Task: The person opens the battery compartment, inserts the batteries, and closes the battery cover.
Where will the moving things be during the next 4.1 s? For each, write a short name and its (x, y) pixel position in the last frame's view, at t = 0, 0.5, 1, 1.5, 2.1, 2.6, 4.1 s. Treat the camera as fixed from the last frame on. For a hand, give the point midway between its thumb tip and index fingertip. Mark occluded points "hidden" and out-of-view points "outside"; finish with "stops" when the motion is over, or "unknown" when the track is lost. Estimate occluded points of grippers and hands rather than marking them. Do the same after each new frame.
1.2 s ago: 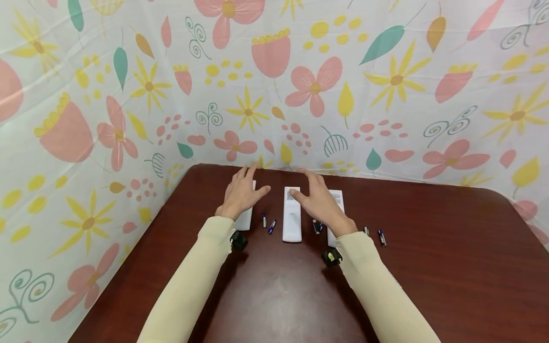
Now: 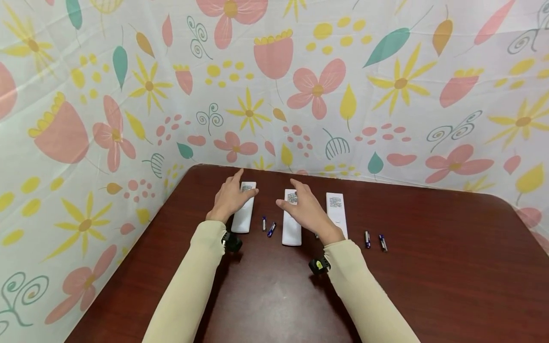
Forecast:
white remote control: (245, 209) (245, 209) (245, 209) (245, 207) (246, 206) (244, 204) (249, 191)
white battery cover: (243, 220) (243, 220) (243, 220) (243, 219) (243, 219) (242, 219) (248, 207)
left hand: (258, 178) (255, 180) (254, 181) (255, 184) (255, 186) (255, 182) (252, 167)
right hand: (294, 189) (285, 194) (281, 192) (280, 190) (279, 192) (283, 192) (264, 194)

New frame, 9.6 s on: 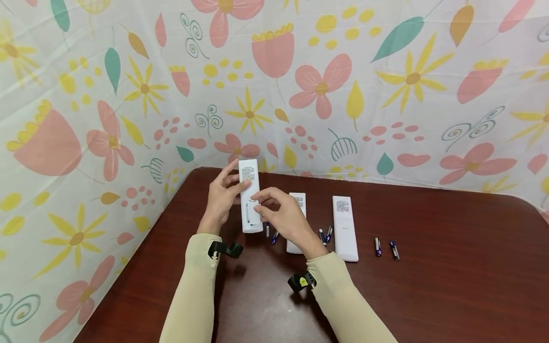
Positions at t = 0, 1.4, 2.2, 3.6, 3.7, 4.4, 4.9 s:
white battery cover: (254, 212) (266, 251) (267, 255) (269, 260) stops
right hand: (262, 204) (273, 242) (276, 246) (280, 241) (282, 237) stops

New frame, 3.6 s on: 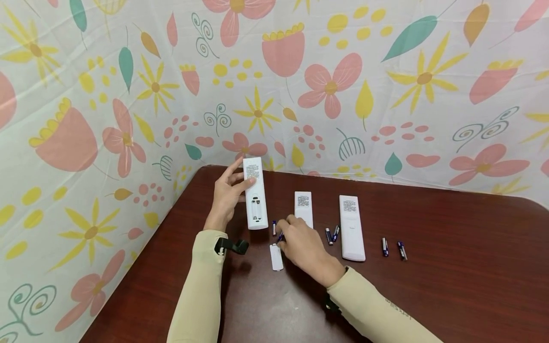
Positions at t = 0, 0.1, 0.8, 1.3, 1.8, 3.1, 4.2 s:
blue and silver battery: (280, 238) (280, 238) (281, 233) (281, 234) (282, 231) (279, 212) (266, 211)
right hand: (287, 240) (289, 236) (290, 232) (290, 234) (290, 235) (287, 206) (272, 205)

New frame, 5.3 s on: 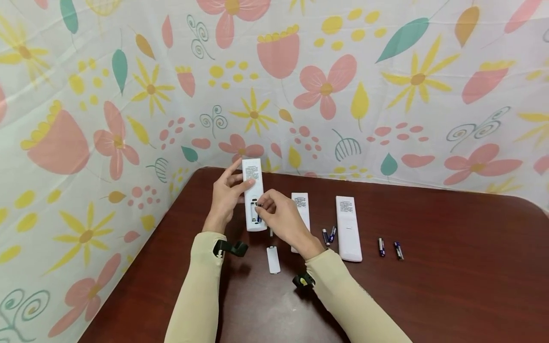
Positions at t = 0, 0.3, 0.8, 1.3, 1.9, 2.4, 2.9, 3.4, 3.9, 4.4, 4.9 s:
right hand: (266, 207) (267, 207) (266, 209) (264, 211) (262, 218) (265, 204) (266, 200) (268, 198) (267, 199) (270, 203) (276, 210)

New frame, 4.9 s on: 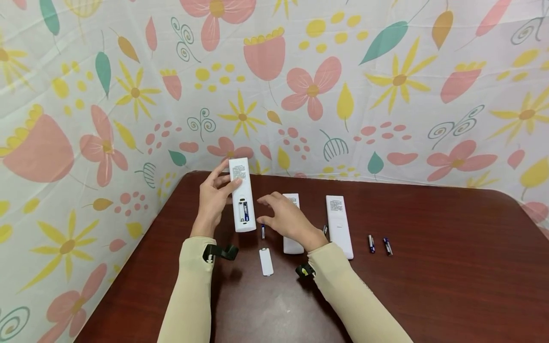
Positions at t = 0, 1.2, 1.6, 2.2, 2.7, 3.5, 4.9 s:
blue and silver battery: (262, 231) (263, 230) (264, 230) (262, 229) (261, 227) (264, 216) (256, 204)
right hand: (267, 211) (269, 231) (271, 232) (270, 229) (268, 223) (270, 212) (264, 201)

